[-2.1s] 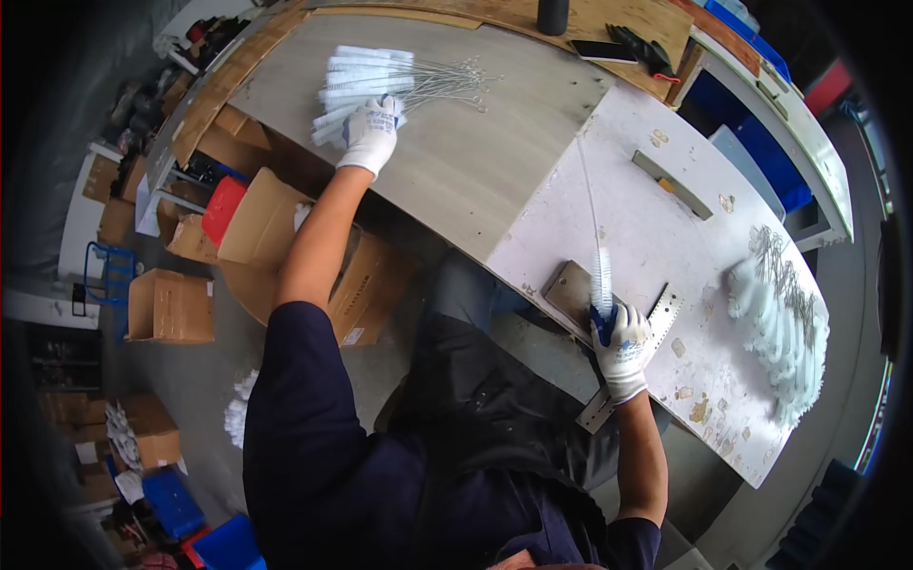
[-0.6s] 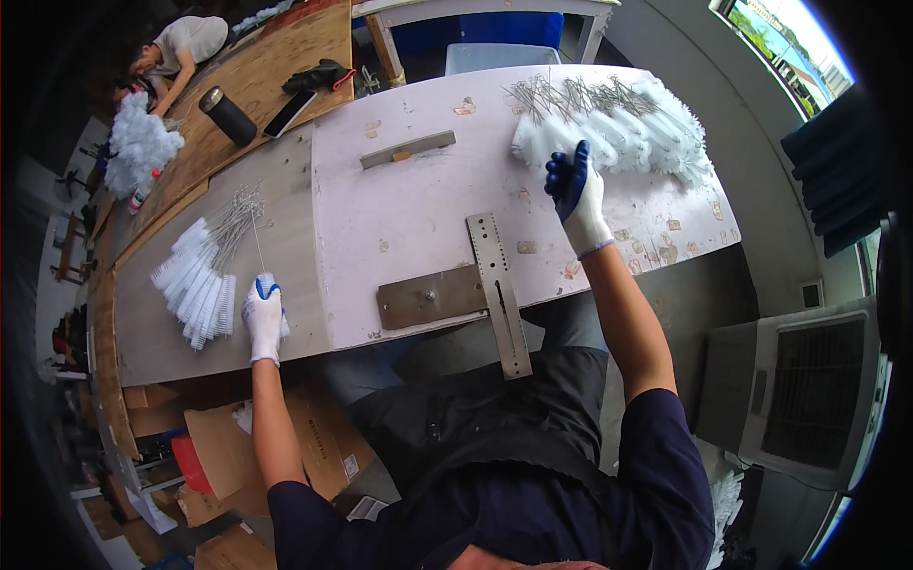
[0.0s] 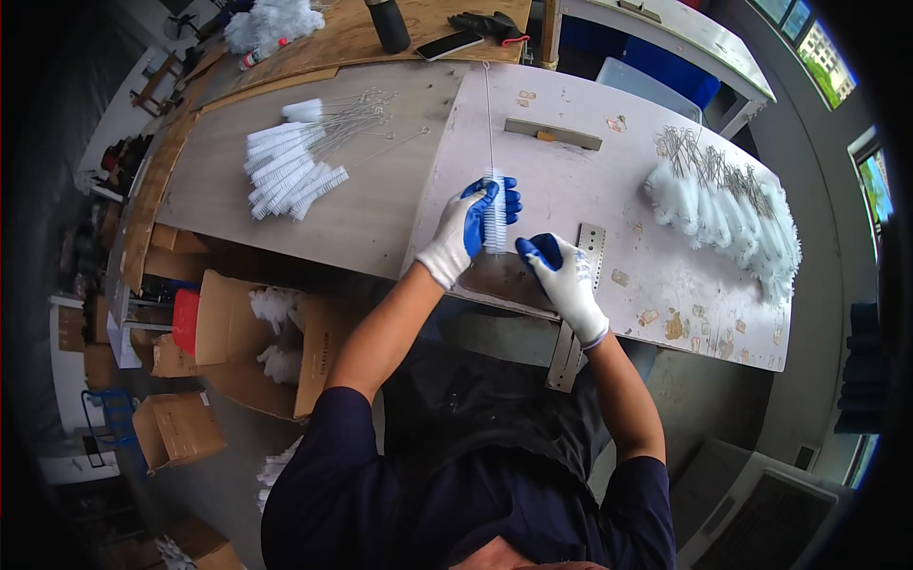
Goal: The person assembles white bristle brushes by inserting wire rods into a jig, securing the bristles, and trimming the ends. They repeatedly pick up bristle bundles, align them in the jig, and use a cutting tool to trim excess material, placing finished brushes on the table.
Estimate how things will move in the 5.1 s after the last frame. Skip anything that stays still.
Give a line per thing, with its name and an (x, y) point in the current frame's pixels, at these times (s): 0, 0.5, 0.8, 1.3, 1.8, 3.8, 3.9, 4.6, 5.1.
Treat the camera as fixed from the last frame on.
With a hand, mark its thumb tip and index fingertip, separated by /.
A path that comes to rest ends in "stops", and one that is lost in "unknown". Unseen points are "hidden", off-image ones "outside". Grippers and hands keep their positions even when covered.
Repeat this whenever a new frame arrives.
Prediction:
white bristle brush with wire handle: (494, 185) (525, 212) (529, 217) (534, 217) (530, 259) (481, 286) (480, 286) (546, 242) (493, 232)
left hand: (489, 187)/(509, 184) (529, 195)/(542, 194) (537, 201)/(548, 200) (541, 205)/(551, 206) (527, 229)/(528, 214) (439, 305)/(439, 285) (443, 309)/(446, 289) (563, 202)/(575, 210) (465, 205)/(474, 198)
right hand: (524, 251)/(533, 250) (534, 248)/(539, 258) (530, 254)/(539, 255) (536, 281)/(523, 263) (539, 285)/(543, 275) (534, 299)/(545, 283) (530, 300)/(544, 283) (520, 303)/(536, 288) (514, 286)/(531, 277)

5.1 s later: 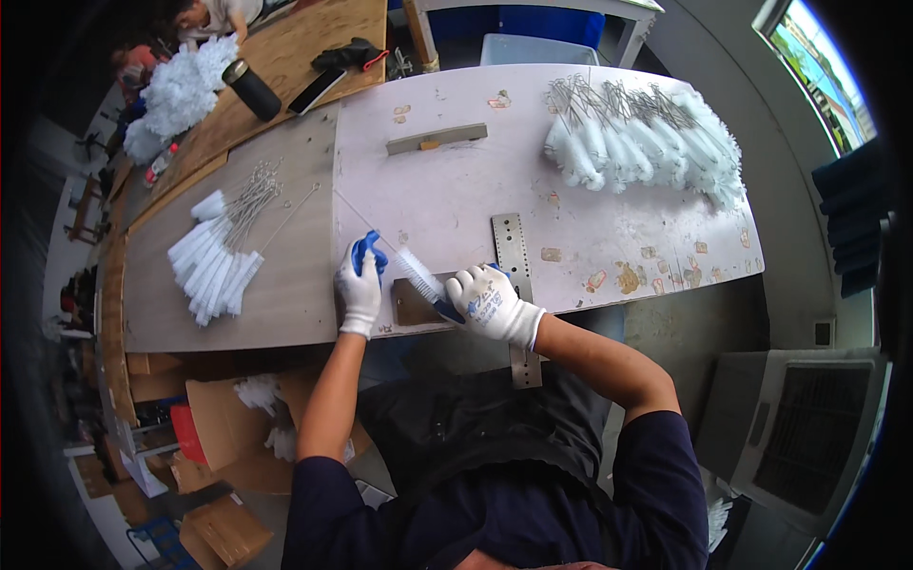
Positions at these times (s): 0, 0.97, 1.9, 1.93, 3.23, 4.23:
white bristle brush with wire handle: (250, 266) (250, 266) (423, 212) (425, 212) (441, 235) (444, 304)
left hand: (374, 246)/(380, 235) (366, 256)/(356, 242) (416, 196)/(427, 188) (419, 195)/(429, 187) (442, 212)/(449, 204) (440, 306)/(444, 293)
right hand: (447, 306)/(460, 290) (606, 224)/(593, 237) (439, 259)/(454, 258) (443, 255)/(457, 258) (468, 295)/(452, 258) (474, 297)/(474, 288)

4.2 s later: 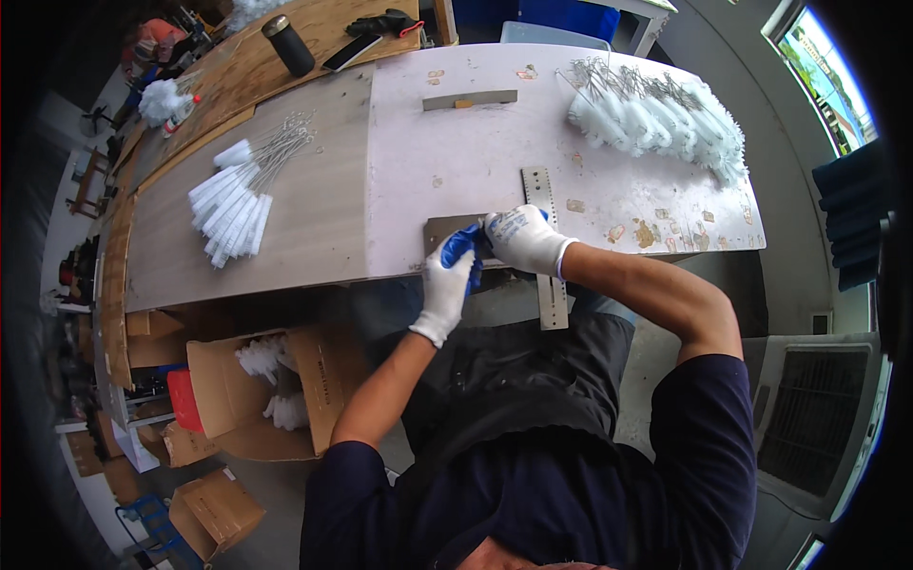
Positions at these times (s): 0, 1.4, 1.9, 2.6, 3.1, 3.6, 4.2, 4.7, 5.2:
white bristle brush with wire handle: (472, 245) (445, 273) (430, 256) (483, 211) (456, 209) (456, 200) (452, 205) (586, 109) (586, 109)
white bristle brush with wire handle: hidden hidden hidden hidden hidden (253, 202) (294, 187) (400, 207) (457, 182)
left hand: (470, 245)/(474, 233) (426, 276)/(424, 256) (410, 245)/(425, 234) (493, 171)/(505, 172) (339, 181)/(326, 168) (266, 203)/(261, 197) (316, 173)/(315, 163) (403, 195)/(401, 184) (447, 161)/(459, 148)
right hand: (501, 240)/(500, 234) (488, 258)/(497, 236) (484, 257)/(494, 235) (489, 255)/(492, 239) (485, 248)/(489, 228) (481, 244)/(488, 222) (483, 244)/(488, 220) (657, 118)/(616, 122) (496, 209)/(496, 210)

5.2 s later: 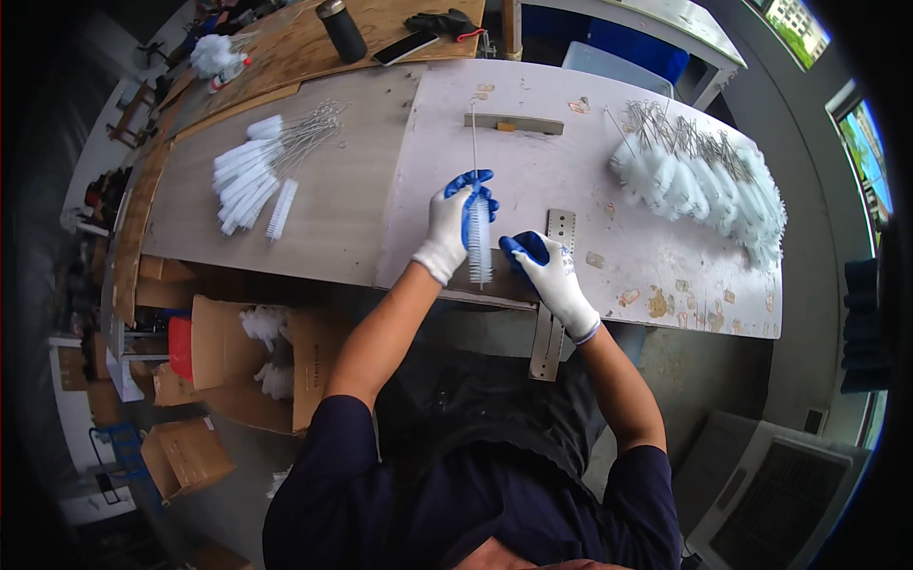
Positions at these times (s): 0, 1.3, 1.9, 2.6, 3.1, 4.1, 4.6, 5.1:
white bristle brush with wire handle: (478, 211) (500, 207) (515, 203) (520, 309) (504, 321) (444, 282) (439, 255) (509, 216)
left hand: (473, 187)/(487, 175) (501, 188)/(511, 180) (516, 193)/(516, 191) (524, 313)/(530, 308) (502, 300)/(512, 317) (436, 272)/(435, 261) (419, 243)/(428, 230) (519, 201)/(532, 199)
right hand: (509, 249)/(511, 249) (506, 262)/(515, 237) (502, 269)/(500, 255) (504, 268)/(524, 266) (500, 263)/(524, 276) (496, 296)/(508, 282) (483, 288)/(502, 275) (500, 295)/(503, 282)

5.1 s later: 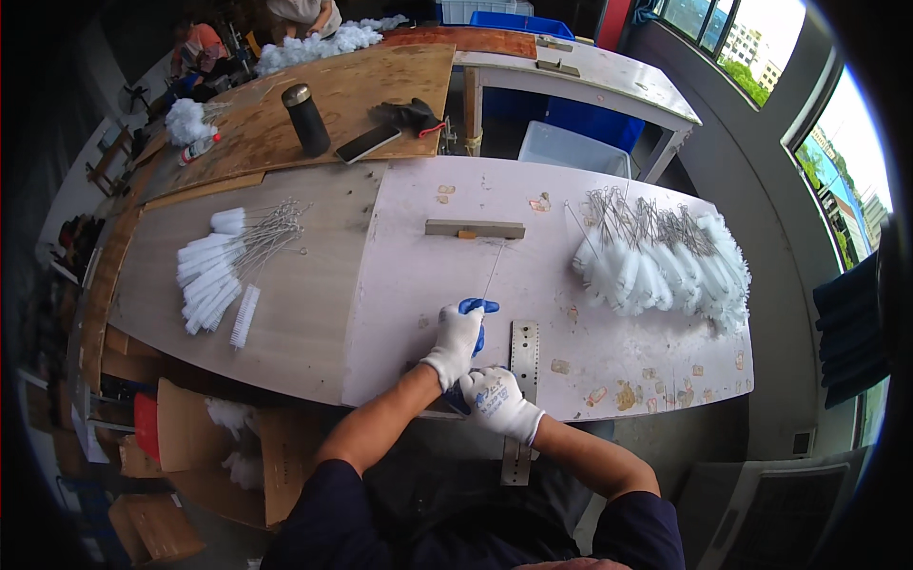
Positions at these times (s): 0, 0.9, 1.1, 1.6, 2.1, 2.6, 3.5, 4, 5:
white bristle brush with wire handle: (472, 325) (431, 341) (434, 341) (430, 339) (422, 340) (606, 270) hidden hidden hidden
white bristle brush with wire handle: (248, 304) (244, 289) (218, 261) (208, 295) (265, 304) (328, 304) (454, 312) (457, 321) (459, 331)
left hand: (482, 310)/(496, 306) (258, 278)/(256, 269) (233, 243)/(236, 238) (235, 289)/(234, 275) (277, 291)/(276, 281) (346, 298)/(344, 285) (449, 286)/(464, 271) (466, 300)/(465, 293) (467, 306)/(480, 295)
right hand: (467, 402)/(469, 391) (455, 390)/(468, 372) (457, 389)/(470, 372) (454, 388)/(465, 369) (443, 389)/(459, 371) (626, 294)/(626, 292) (453, 367)/(458, 353) (453, 359)/(470, 362) (480, 386)/(476, 362)

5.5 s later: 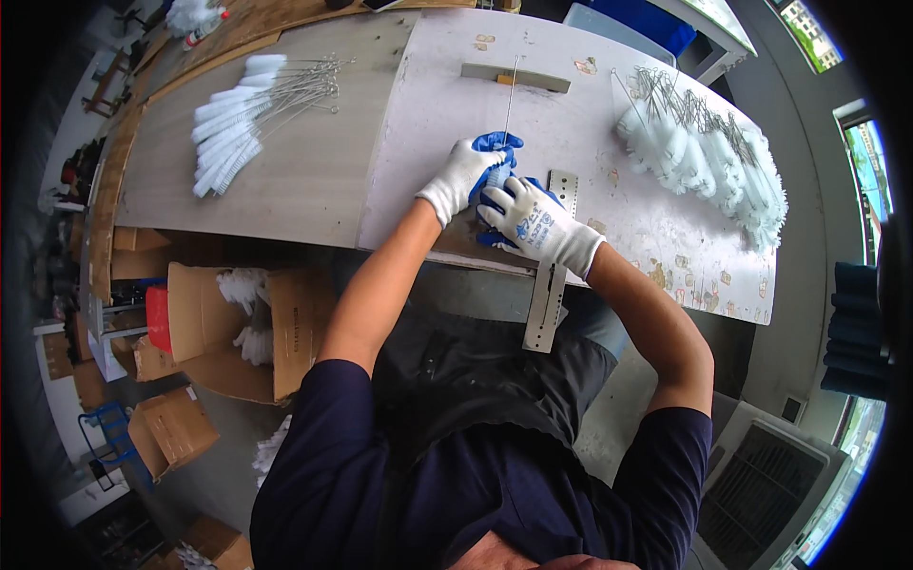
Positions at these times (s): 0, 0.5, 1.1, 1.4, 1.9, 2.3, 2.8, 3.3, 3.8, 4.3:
white bristle brush with wire handle: (501, 161) (511, 169) (514, 174) (539, 176) (491, 264) (530, 286) (523, 304) (475, 259) (446, 254) (436, 224)
left hand: (507, 156)/(519, 149) (526, 159)/(520, 153) (309, 111)/(297, 98) (362, 128)/(349, 106) (471, 277)/(468, 253) (531, 284)/(534, 277) (518, 276)/(529, 289) (463, 269)/(462, 287) (429, 268)/(425, 254) (412, 220)/(424, 210)
right hand: (497, 237)/(489, 212) (500, 234)/(495, 220) (494, 237)/(494, 222) (514, 239)/(510, 223) (514, 238)/(516, 227) (515, 233)/(521, 225) (506, 223)/(523, 227) (510, 262)/(527, 229) (494, 261)/(513, 239) (486, 249)/(504, 236)

